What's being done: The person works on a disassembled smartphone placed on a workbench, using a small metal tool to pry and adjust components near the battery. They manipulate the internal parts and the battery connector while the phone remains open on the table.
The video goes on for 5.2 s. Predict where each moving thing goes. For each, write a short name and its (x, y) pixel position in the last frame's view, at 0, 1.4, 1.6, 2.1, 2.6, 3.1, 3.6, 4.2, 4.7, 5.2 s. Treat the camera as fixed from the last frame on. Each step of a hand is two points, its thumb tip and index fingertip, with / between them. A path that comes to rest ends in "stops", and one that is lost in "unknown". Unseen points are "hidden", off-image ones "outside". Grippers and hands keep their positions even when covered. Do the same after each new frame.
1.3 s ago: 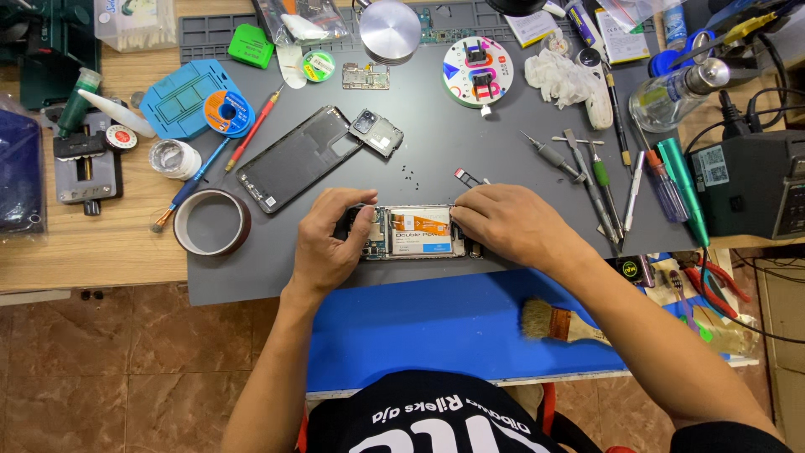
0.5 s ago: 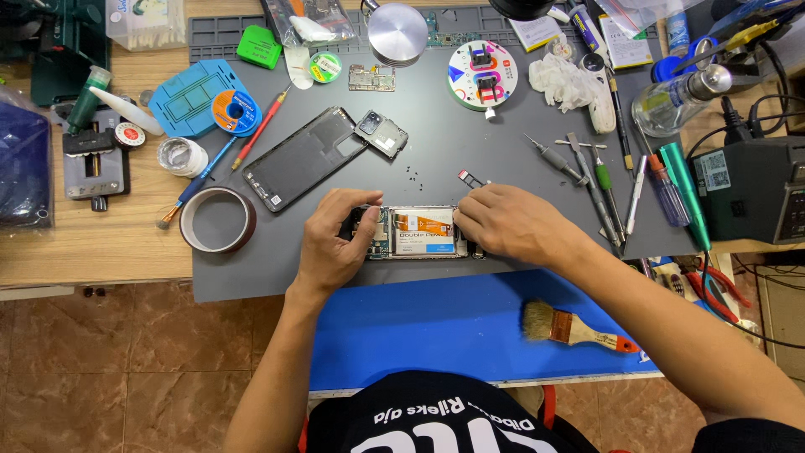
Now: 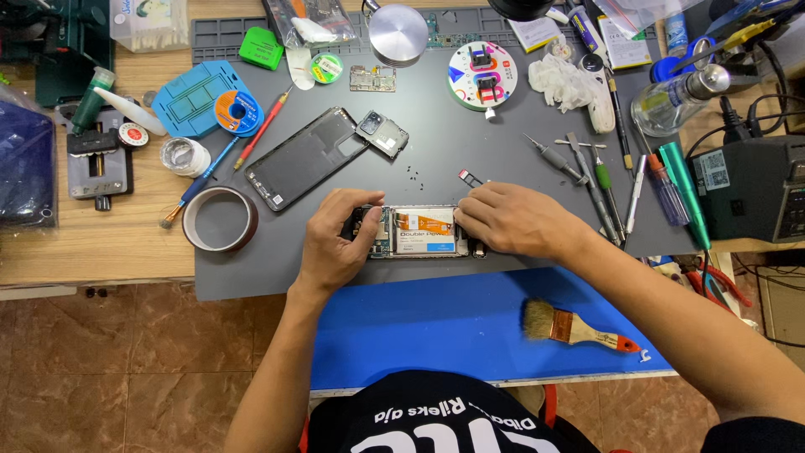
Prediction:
left hand: (376, 207)/(383, 195) (453, 267)/(457, 249) (457, 262)/(462, 239) (454, 266)/(462, 240) (453, 270)/(461, 240) (452, 270)/(463, 238) (448, 229)/(464, 210) (441, 221)/(458, 212) (437, 221)/(457, 215) (432, 221)/(453, 212)
right hand: (460, 219)/(471, 220) (465, 216)/(464, 212) (464, 217)/(463, 213) (464, 220)/(468, 215) (465, 220)/(465, 213) (477, 202)/(465, 196) (482, 227)/(478, 213) (489, 227)/(482, 212) stops

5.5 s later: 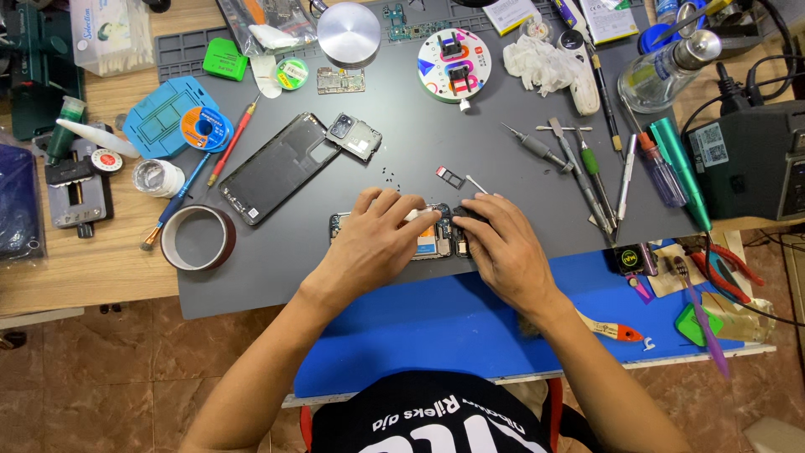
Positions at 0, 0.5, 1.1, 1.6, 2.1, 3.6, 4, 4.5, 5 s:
thin white swab stick: (477, 184) (477, 184) (477, 184) (476, 186) hidden (472, 201) (450, 213) (442, 216) (440, 215)
left hand: (410, 227)/(430, 218) (412, 232)/(435, 222) (416, 233)/(431, 222) (420, 236)/(428, 223) (345, 209)/(351, 184) (432, 243)/(432, 222) stops
right hand: (465, 228)/(456, 218) (465, 228)/(455, 218) (467, 227)/(458, 217) (491, 189)/(494, 186) (633, 134)/(635, 125) (484, 204)/(477, 199) (462, 215)/(455, 212) (457, 213)/(452, 213) (454, 210)/(455, 213)

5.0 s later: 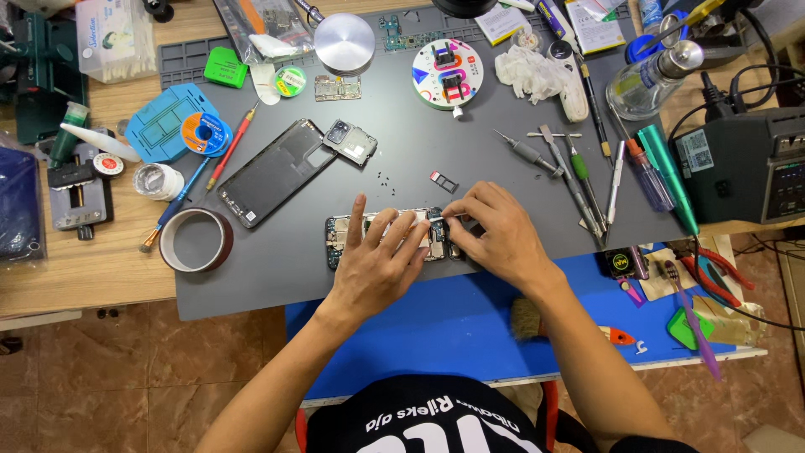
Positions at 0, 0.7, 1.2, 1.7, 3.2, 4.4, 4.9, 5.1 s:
thin white swab stick: (435, 219) (437, 219) (439, 217) (436, 218) (435, 218) (434, 219) (478, 194) (475, 195)
right hand: (449, 214)/(449, 216) (449, 215)/(450, 218) (450, 213)/(451, 214) (448, 215)/(447, 216) (445, 214)/(445, 215) (446, 216)/(445, 216) (493, 197)/(488, 193) (489, 198)/(485, 194)

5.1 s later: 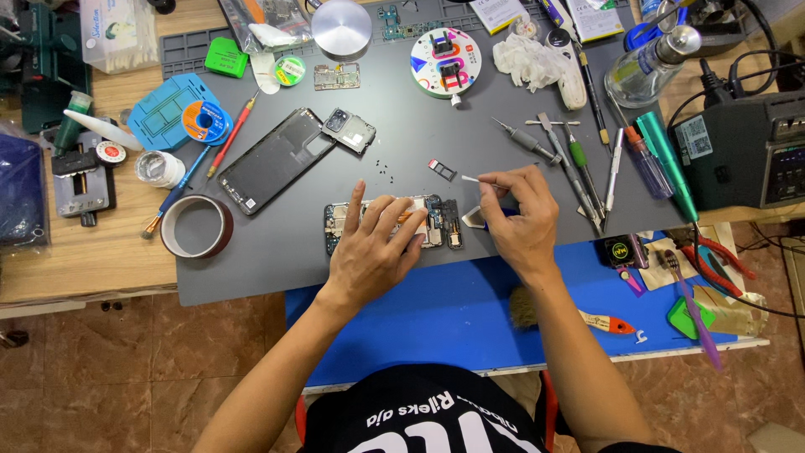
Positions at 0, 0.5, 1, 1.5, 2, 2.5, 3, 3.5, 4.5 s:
thin white swab stick: (472, 179) (481, 197) (475, 188) (475, 173) (469, 176) (468, 175) hidden hidden hidden
left hand: (423, 232)/(423, 212) (431, 240)/(446, 215) (425, 240)/(449, 220) (417, 234)/(430, 218) (419, 235)/(424, 211) (406, 236)/(408, 212) (306, 178)/(316, 168) (308, 176)/(317, 165) (312, 181)/(320, 169)
right hand: (485, 182)/(481, 178) (491, 199)/(490, 199) (487, 190)/(484, 190) (492, 177)/(486, 172) (487, 179)/(480, 172) (474, 188)/(465, 180) (437, 197)/(425, 198) (442, 198)/(426, 201) (431, 201)/(425, 203)

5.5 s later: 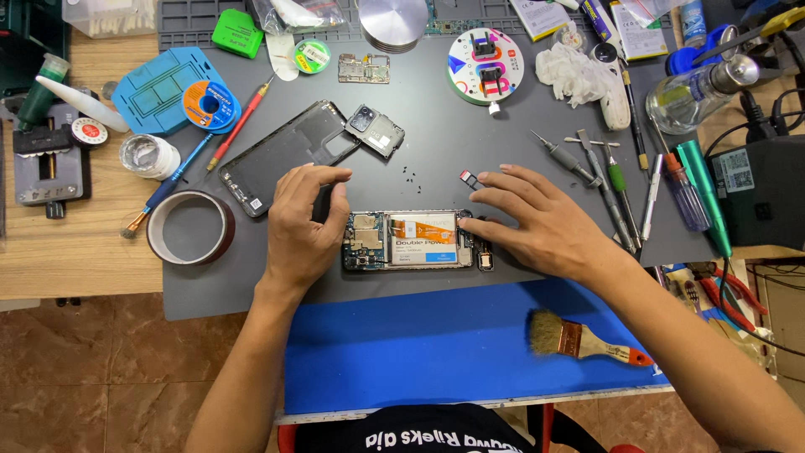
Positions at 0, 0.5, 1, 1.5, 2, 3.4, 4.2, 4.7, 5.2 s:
right hand: (484, 216)/(463, 221) (487, 210)/(460, 219) (486, 204)/(462, 216) (486, 206)/(467, 208) (469, 217)/(473, 218) (478, 174)/(467, 201) (493, 161)/(482, 189) stops

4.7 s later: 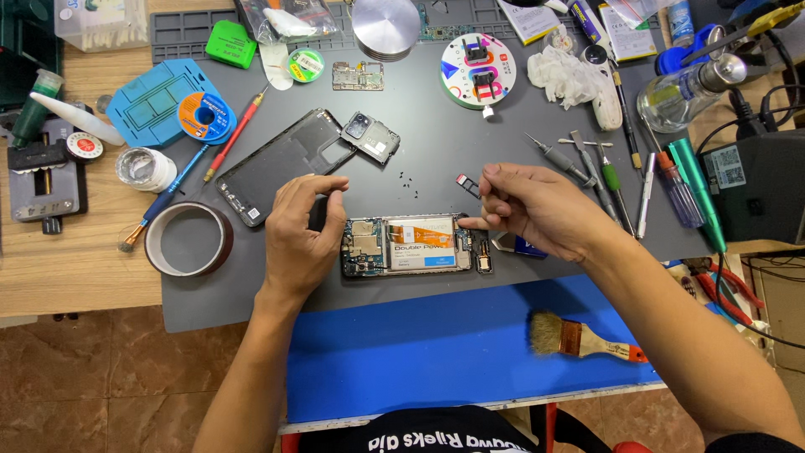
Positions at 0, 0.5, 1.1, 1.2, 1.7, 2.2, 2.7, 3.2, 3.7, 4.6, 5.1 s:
thin white swab stick: hidden hidden hidden hidden (527, 207) (537, 178) (519, 209) (484, 222) (477, 222) stops
left hand: (335, 192)/(347, 180) (336, 193)/(348, 181) (336, 192)/(348, 181) (335, 192)/(347, 181) (341, 192)/(336, 203) (454, 253)/(492, 218) (447, 250)/(485, 218) (447, 249)/(485, 220) (442, 246)/(473, 219) (323, 210)/(313, 174) (324, 198)/(313, 165)
right hand: (486, 166)/(475, 194) (484, 167)/(477, 193) (483, 168)/(475, 195) (487, 164)/(481, 192) (565, 191)/(569, 187) (548, 197)/(552, 193) (513, 206)/(512, 205) (491, 217)/(493, 217) (487, 218)/(488, 217) stops

